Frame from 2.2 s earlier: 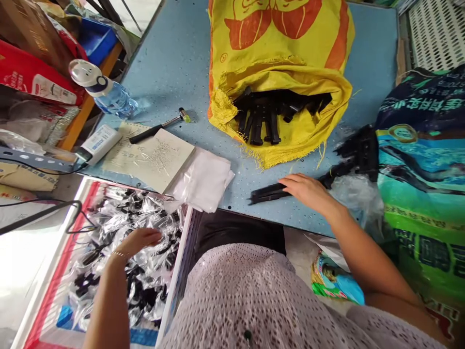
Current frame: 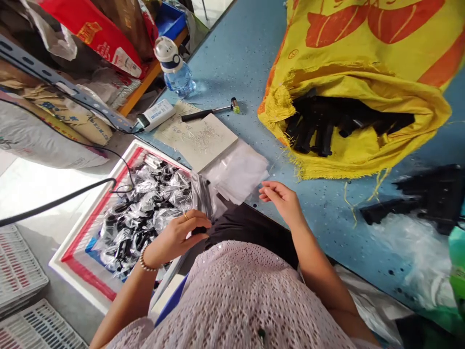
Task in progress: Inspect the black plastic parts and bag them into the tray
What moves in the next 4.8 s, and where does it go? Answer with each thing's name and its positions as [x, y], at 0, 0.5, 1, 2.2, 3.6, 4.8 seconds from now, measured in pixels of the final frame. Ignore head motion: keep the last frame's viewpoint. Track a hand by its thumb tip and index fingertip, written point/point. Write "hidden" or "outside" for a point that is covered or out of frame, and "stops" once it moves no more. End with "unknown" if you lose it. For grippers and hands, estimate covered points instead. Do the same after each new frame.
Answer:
black plastic part: [200, 206] [86, 245] hidden hidden hidden hidden
black plastic part: hidden hidden hidden [349, 172] [397, 215] [397, 215]
black plastic part: hidden hidden hidden hidden [328, 176] [337, 202]
clear plastic bag: [201, 198] [86, 244] hidden hidden hidden hidden
left hand: [195, 234]/[202, 229] [111, 232]/[104, 230] [192, 216]/[189, 219] [309, 178]/[314, 153] [321, 164]/[313, 151] [293, 164]/[289, 158]
right hand: [258, 190]/[255, 187] [261, 192]/[260, 188] [260, 194]/[257, 191] [317, 166]/[317, 163] [332, 153]/[316, 166] [292, 133]/[300, 126]

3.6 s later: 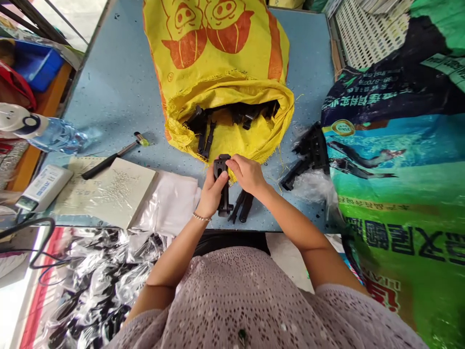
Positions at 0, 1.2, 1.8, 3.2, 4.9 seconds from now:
black plastic part: [222, 184] [250, 201] stops
black plastic part: hidden [211, 147] [213, 186] [200, 188] [234, 196]
left hand: [217, 173]/[215, 160] [206, 177]/[206, 170] [206, 172]/[210, 175] [194, 178]/[196, 173] [212, 185]/[210, 175]
right hand: [221, 160]/[223, 170] [196, 149]/[203, 138] [215, 166]/[218, 181] [207, 207]/[217, 215] [207, 171]/[216, 172]

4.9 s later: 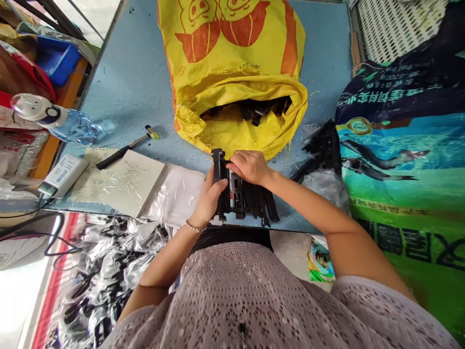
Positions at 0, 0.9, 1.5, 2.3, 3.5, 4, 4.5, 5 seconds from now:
black plastic part: [220, 184] [228, 195] stops
black plastic part: hidden hidden [248, 125] [208, 180] [211, 243] [233, 186] [194, 179] [191, 207]
left hand: [219, 179]/[217, 170] [220, 192]/[210, 181] [213, 174]/[212, 164] [209, 172]/[201, 156] [218, 220]/[225, 239] [182, 192]/[181, 194] [160, 200]/[169, 196] [163, 211]/[169, 190]
right hand: [215, 166]/[223, 168] [239, 113]/[249, 108] [240, 134]/[242, 133] [207, 196]/[214, 197] [229, 231]/[213, 224] [227, 209]/[222, 200] [191, 191]/[192, 192] [190, 209]/[185, 222]

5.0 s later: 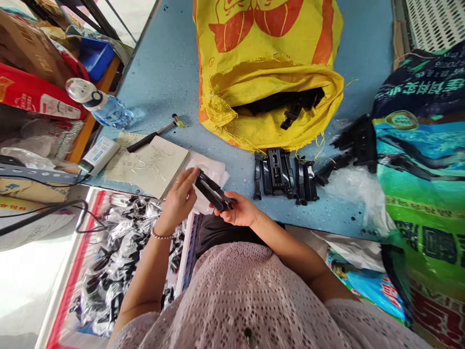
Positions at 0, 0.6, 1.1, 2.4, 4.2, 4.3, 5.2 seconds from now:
black plastic part: [278, 171] [278, 171] [278, 171] [278, 171] [260, 175] [254, 171] [229, 185]
black plastic part: [262, 176] [262, 176] [255, 182] [220, 185] hidden hidden hidden
black plastic part: [213, 192] [142, 263] hidden hidden hidden hidden hidden
clear plastic bag: [206, 181] [140, 257] hidden hidden hidden hidden hidden
left hand: [187, 192]/[195, 171] [144, 274]/[146, 274] [165, 245]/[160, 252] [187, 185]/[192, 179] unknown
right hand: [212, 194]/[206, 206] [242, 193]/[237, 185] [256, 192]/[256, 177] [220, 198]/[223, 201] [261, 169]/[254, 162] [258, 174]/[252, 165] [232, 199]/[228, 184]

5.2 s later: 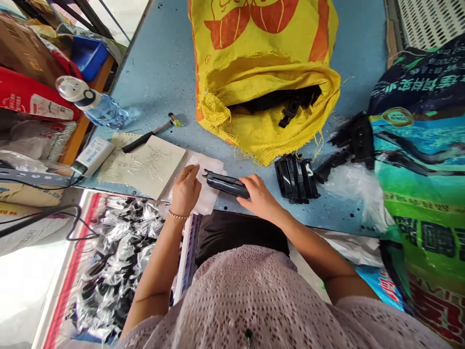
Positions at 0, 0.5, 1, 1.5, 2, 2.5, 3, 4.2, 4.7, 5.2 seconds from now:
black plastic part: [305, 179] [305, 179] [305, 179] [305, 179] [305, 179] [305, 179] [305, 179] [305, 181] [258, 189] [201, 169]
black plastic part: [288, 178] [288, 178] [294, 181] [261, 184] [249, 175] [224, 161] [210, 161] hidden hidden hidden
black plastic part: [227, 184] [213, 178] hidden hidden hidden hidden hidden hidden hidden hidden
clear plastic bag: [201, 181] [210, 175] hidden hidden hidden hidden hidden hidden hidden hidden
left hand: [186, 179]/[194, 167] [216, 209]/[227, 192] unknown
right hand: [231, 198]/[227, 183] [216, 206]/[214, 183] [272, 176]/[255, 172] [265, 184]/[259, 180] [242, 186]/[236, 185] [222, 176]/[219, 180] [206, 175]/[208, 179] [303, 187]/[311, 185] [254, 195]/[251, 187] [205, 179]/[205, 179]

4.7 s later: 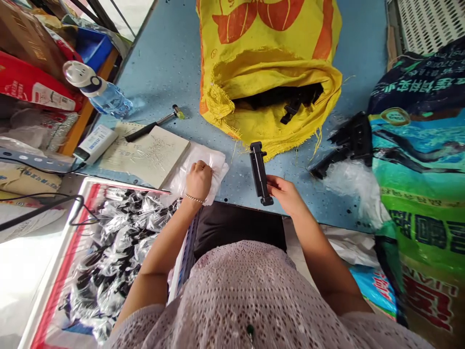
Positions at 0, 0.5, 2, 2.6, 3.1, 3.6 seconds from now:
black plastic part: [261, 174] [211, 154] hidden hidden hidden hidden
black plastic part: hidden hidden hidden [304, 98] [256, 159] [249, 160]
left hand: [204, 173]/[204, 175] [192, 169]/[181, 168] unknown
right hand: [255, 187]/[252, 181] [208, 169]/[207, 170] [237, 180]/[237, 178] [277, 105]/[278, 98] [281, 170]/[259, 166] [247, 175]/[251, 180]

